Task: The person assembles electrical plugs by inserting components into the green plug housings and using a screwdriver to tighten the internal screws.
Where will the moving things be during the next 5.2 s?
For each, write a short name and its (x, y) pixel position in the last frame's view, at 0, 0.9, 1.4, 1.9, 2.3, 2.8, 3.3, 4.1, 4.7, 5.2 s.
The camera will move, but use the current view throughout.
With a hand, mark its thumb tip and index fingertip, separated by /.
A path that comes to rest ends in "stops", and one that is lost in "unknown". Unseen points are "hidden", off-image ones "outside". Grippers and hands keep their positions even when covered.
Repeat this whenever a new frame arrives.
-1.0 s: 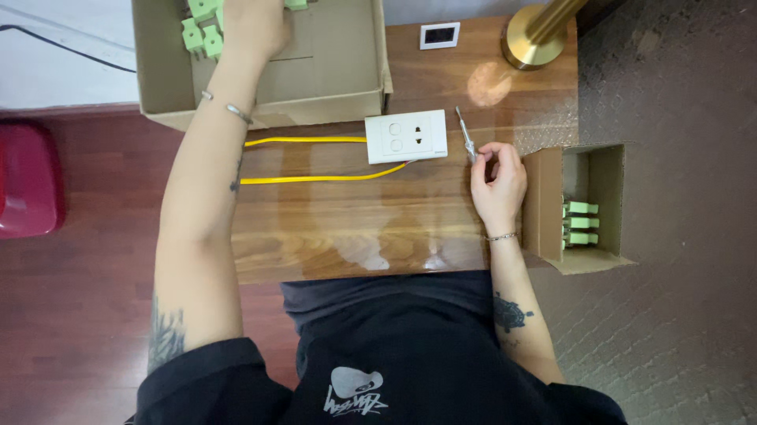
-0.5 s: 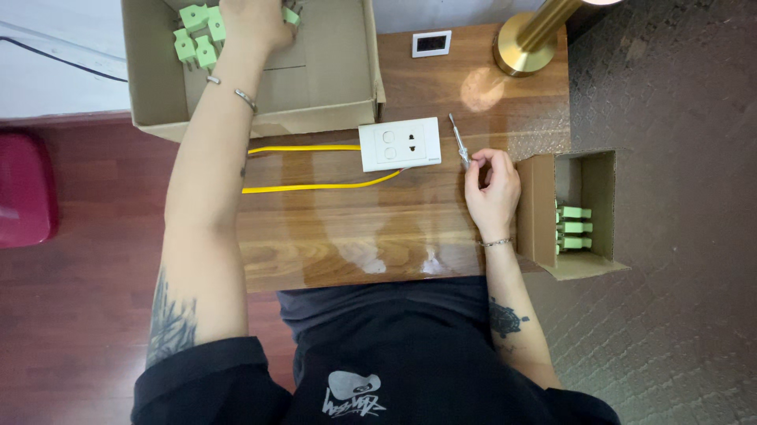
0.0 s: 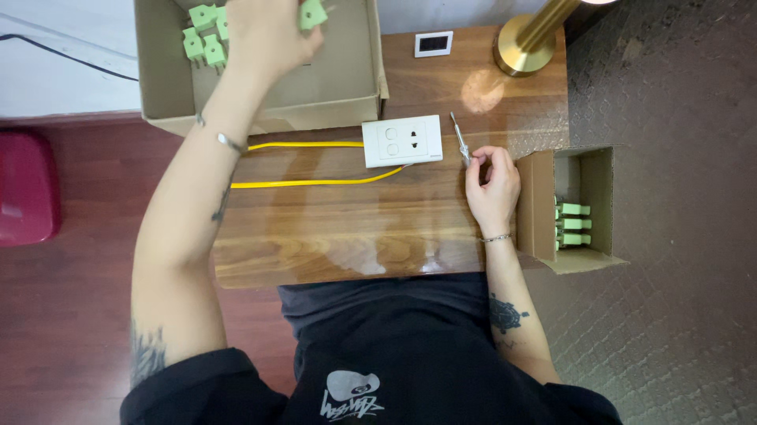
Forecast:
green two-pin plug: (335, 74) (416, 191) (413, 188) (413, 193) (413, 193) (412, 195) stops
clear-handled tester screwdriver: (461, 143) (461, 143) (461, 143) (463, 148) (467, 149) (451, 176) (436, 181) (422, 189) stops
right hand: (477, 162)/(476, 157) (474, 162)/(475, 156) (474, 162)/(475, 156) (465, 162)/(475, 159) (468, 164)/(478, 165) (449, 174)/(461, 172) (419, 179)/(436, 178) (408, 187)/(420, 183) (423, 185)/(408, 178) (416, 191)/(416, 184)

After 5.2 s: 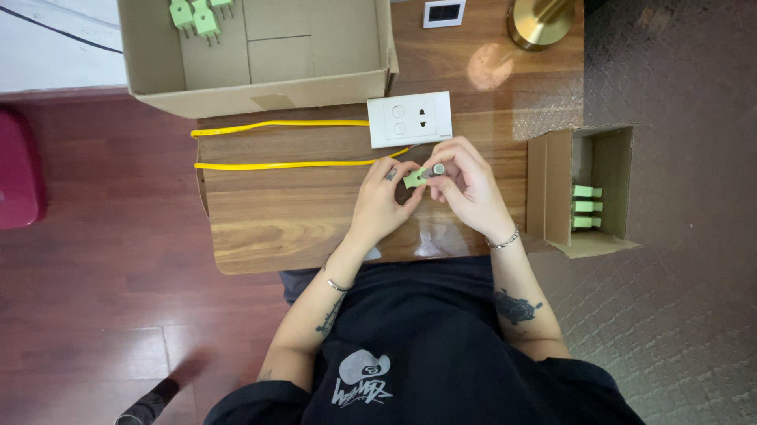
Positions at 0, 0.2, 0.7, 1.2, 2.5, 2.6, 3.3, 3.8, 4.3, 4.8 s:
right hand: (429, 173)/(429, 166) (438, 172)/(420, 164) (419, 185)/(420, 172) (418, 191)/(423, 169) (439, 172)/(419, 153) (430, 182)/(422, 148) (432, 175)/(418, 158) (414, 192)/(431, 172) (428, 181)/(421, 152) (416, 182)/(424, 167)

